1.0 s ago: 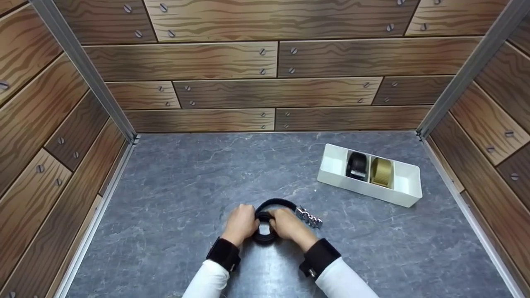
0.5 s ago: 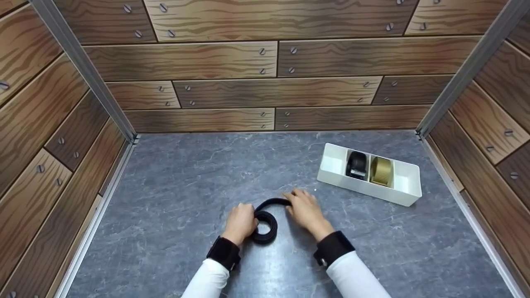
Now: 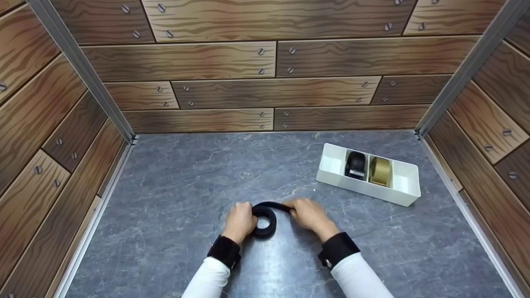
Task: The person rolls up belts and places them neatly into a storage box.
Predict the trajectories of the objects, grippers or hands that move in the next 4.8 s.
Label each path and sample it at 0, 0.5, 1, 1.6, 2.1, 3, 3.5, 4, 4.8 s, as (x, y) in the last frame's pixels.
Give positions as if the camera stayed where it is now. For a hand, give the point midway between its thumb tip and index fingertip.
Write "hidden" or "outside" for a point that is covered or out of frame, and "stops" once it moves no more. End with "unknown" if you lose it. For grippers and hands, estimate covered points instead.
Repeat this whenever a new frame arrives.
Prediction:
black belt with silver buckle: (264, 221) (265, 217) (264, 212) (267, 192) (269, 190) (279, 192) (311, 161) (335, 146) (332, 152)
left hand: (260, 218) (262, 215) (259, 212) (265, 194) (270, 196) (281, 194) (284, 205) (274, 213) (274, 217)
right hand: (294, 210) (286, 217) (284, 210) (285, 192) (284, 191) (294, 188) (323, 159) (345, 145) (335, 158)

